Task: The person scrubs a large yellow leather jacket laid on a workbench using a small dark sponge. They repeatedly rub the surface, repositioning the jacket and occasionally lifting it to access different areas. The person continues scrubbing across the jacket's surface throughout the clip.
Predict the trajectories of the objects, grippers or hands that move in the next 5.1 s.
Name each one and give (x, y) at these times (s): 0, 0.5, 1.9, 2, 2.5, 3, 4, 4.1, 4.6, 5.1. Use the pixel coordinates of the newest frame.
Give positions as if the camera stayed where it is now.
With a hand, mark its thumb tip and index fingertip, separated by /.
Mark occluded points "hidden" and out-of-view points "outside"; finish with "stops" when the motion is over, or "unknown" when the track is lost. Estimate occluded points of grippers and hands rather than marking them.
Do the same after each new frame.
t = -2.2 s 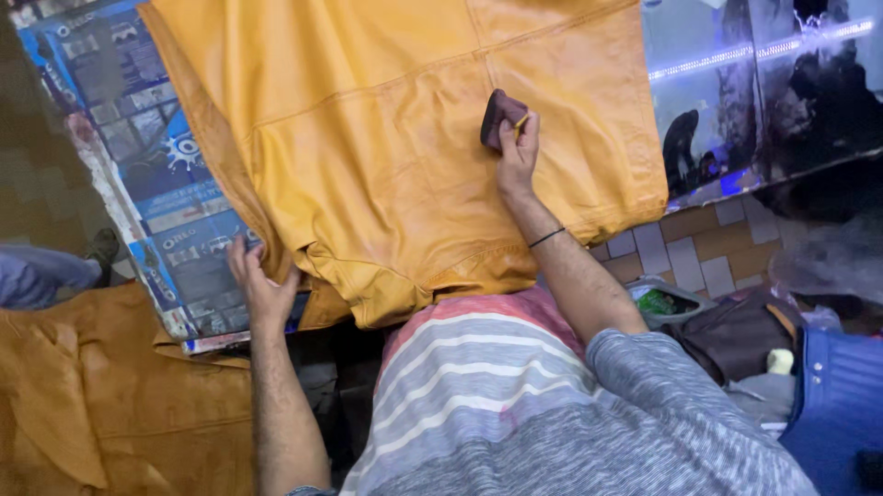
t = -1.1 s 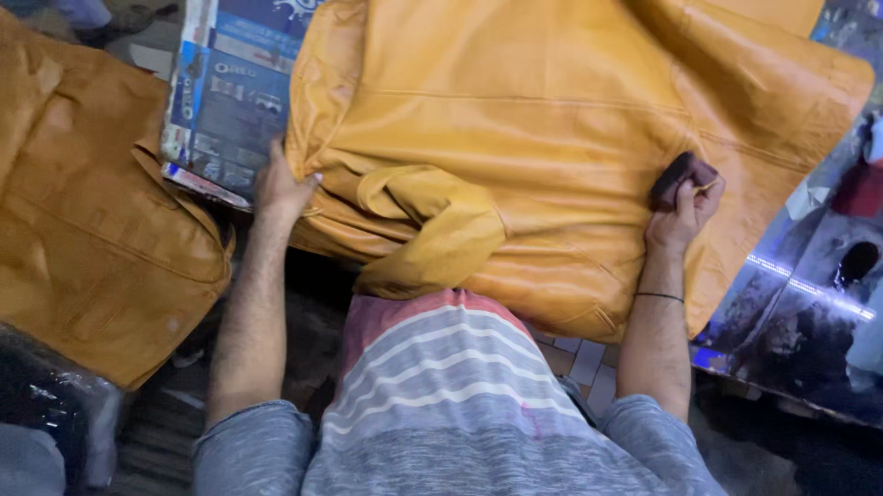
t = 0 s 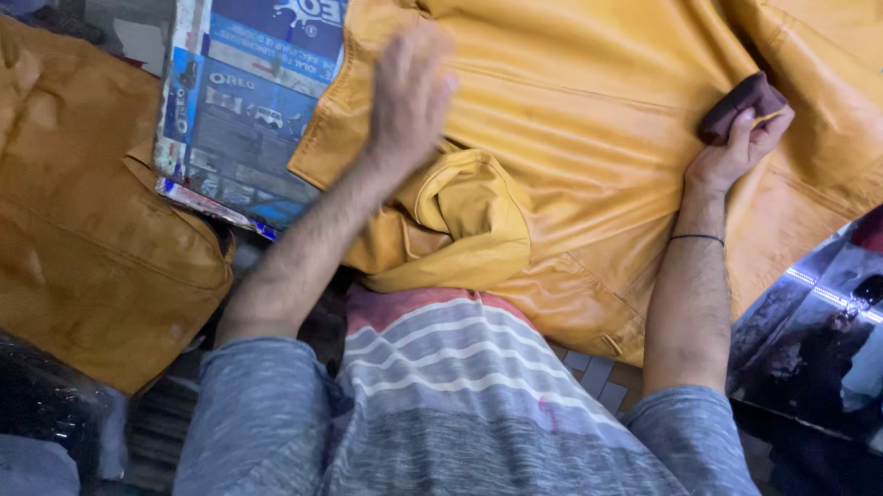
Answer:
yellow leather jacket: (593, 117) (586, 115) (628, 123) (616, 166) stops
dark cloth-wrapped sponge: (741, 107) (744, 68) (643, 98) (644, 132) (858, 343) outside (815, 351) (821, 351) (834, 368) (822, 357)
left hand: (451, 93)/(438, 55) (494, 263)/(487, 215) (480, 144)/(476, 73) (478, 142)/(473, 75) (481, 148)/(468, 103) (485, 161)/(482, 105) (473, 158)/(462, 109) stops
right hand: (749, 105)/(762, 94) (755, 62)/(770, 50) (647, 105)/(660, 81) (656, 145)/(671, 122) (872, 347)/outside outside (810, 365)/(839, 350) (818, 358)/(842, 345) (842, 372)/(875, 360) (826, 356)/(839, 350)

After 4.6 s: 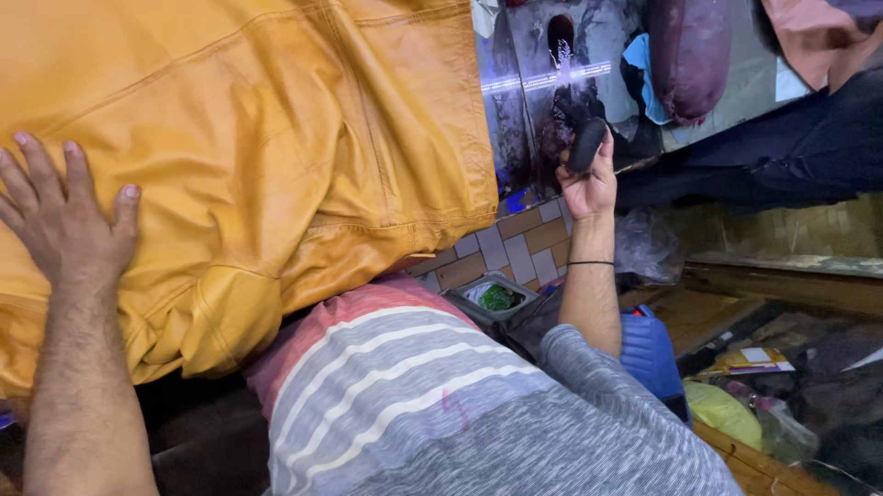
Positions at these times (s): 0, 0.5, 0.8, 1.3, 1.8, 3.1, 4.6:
dark cloth-wrapped sponge: (585, 145) (578, 140) (574, 141) (565, 144) (541, 163) (521, 172) (518, 160)
left hand: (137, 190)/(74, 152) (135, 188)/(70, 152) (123, 191)/(63, 147) (264, 172)/(251, 146) (499, 178)/(491, 144) (515, 158)/(511, 148) (502, 185)/(500, 180)
right hand: (590, 145)/(604, 118) (580, 138)/(584, 126) (572, 149)/(579, 134) (578, 143)/(587, 125) (551, 171)/(575, 145) (544, 170)/(544, 159) (532, 183)/(536, 174)

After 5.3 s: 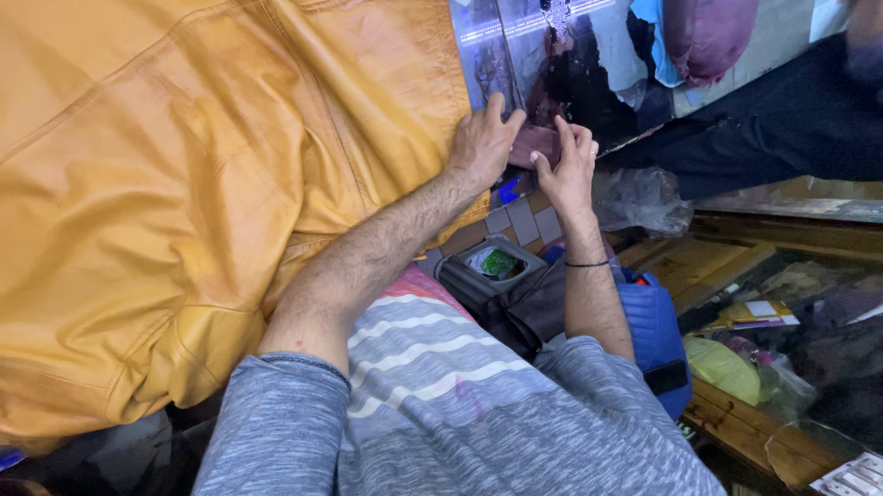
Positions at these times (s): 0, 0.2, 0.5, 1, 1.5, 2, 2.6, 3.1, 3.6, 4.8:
yellow leather jacket: (186, 138) (186, 138) (186, 138) (186, 138) (186, 138) (186, 138) (186, 138) (186, 138) (96, 125) outside
dark cloth-wrapped sponge: (534, 145) (531, 146) (544, 152) (547, 170) (562, 167) (545, 164) (573, 162) (587, 120) (550, 134) (198, 76)
left hand: (507, 135)/(513, 121) (506, 143)/(501, 119) (522, 149)/(516, 131) (551, 170)/(539, 149) (536, 194)/(532, 173) (527, 180)/(517, 169) (529, 199)/(529, 172) (378, 227)/(377, 202) (246, 205)/(190, 158) outside
right hand: (536, 156)/(555, 125) (534, 156)/(552, 139) (544, 157)/(556, 147) (544, 167)/(554, 158) (561, 177)/(562, 162) (554, 181)/(553, 163) (589, 158)/(594, 142) (602, 122)/(592, 104) (550, 121)/(556, 102) (194, 74)/(192, 51)

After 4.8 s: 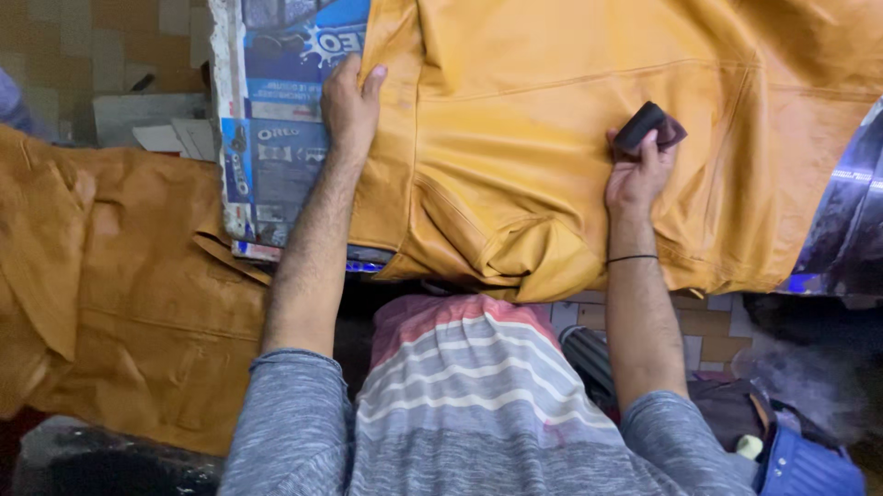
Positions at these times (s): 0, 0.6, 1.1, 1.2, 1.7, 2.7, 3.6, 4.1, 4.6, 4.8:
yellow leather jacket: (579, 103) (556, 83) (574, 110) (579, 112) (584, 125) (599, 98) (564, 88) (536, 78) (507, 53) (473, 43)
dark cloth-wrapped sponge: (647, 131) (608, 134) (526, 154) (527, 155) (494, 122) (538, 101) (537, 75) (554, 88) (480, 97) (493, 95)
left hand: (390, 70)/(368, 74) (458, 143)/(467, 99) (442, 6)/outside outside outside outside (345, 64)/(340, 52) (339, 70)/(338, 54) (333, 67)/(326, 60) (299, 65)/(291, 60)
right hand: (648, 129)/(655, 115) (612, 130)/(619, 118) (518, 149)/(527, 135) (521, 149)/(530, 136) (489, 139)/(498, 110) (519, 117)/(523, 97) (542, 81)/(547, 60) (540, 100)/(543, 79) (490, 97)/(495, 82) (484, 96)/(493, 83)

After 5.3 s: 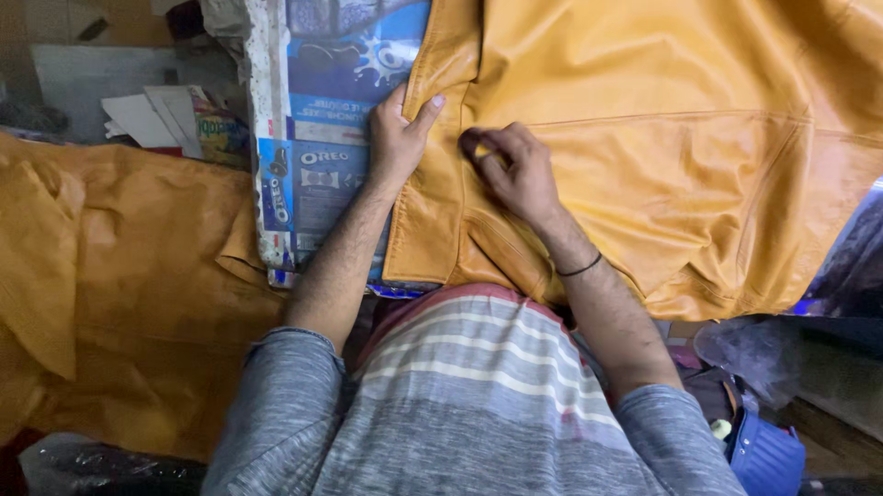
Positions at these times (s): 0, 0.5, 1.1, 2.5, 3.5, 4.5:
yellow leather jacket: (635, 131) (643, 139) (683, 144) (710, 157) (706, 179) (714, 167)
dark cloth-wrapped sponge: (480, 143) (589, 140) (735, 119) (520, 242) (519, 170) (702, 158)
left hand: (439, 97)/(432, 88) (431, 121)/(410, 108) (511, 222)/(470, 188) (525, 277)/(465, 234) (511, 289)/(451, 243) (607, 305)/(606, 278)
right hand: (498, 144)/(495, 124) (580, 142)/(586, 133) (738, 109)/(743, 94) (529, 220)/(510, 216) (532, 181)/(522, 165) (699, 160)/(700, 141)

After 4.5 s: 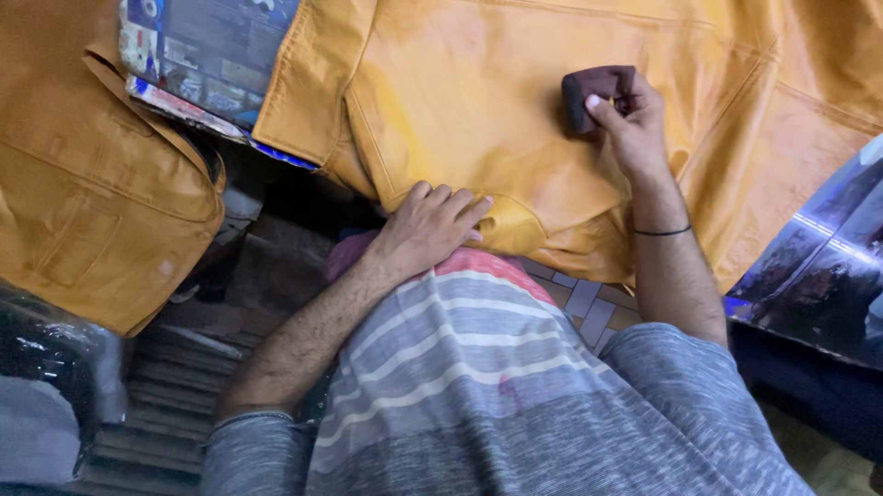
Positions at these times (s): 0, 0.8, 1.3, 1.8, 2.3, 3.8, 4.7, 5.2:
yellow leather jacket: (593, 90) (592, 80) (590, 85) (590, 87) (587, 82) (578, 80) (592, 68) (595, 77)
dark cloth-wrapped sponge: (596, 98) (477, 139) (520, 139) (489, 77) (513, 161) (473, 133) (553, 87) (426, 137)
left hand: (476, 239)/(479, 208) (475, 232)/(495, 213) (472, 235)/(497, 217) (470, 236)/(496, 218) (469, 235)/(495, 217) (468, 236)/(491, 218) (395, 153)/(380, 108) (407, 170)/(377, 104)
right hand: (594, 100)/(596, 79) (491, 128)/(473, 113) (528, 157)/(512, 137) (492, 106)/(480, 84) (522, 165)/(508, 150) (480, 130)/(477, 136) (546, 93)/(554, 69) (441, 107)/(427, 91)

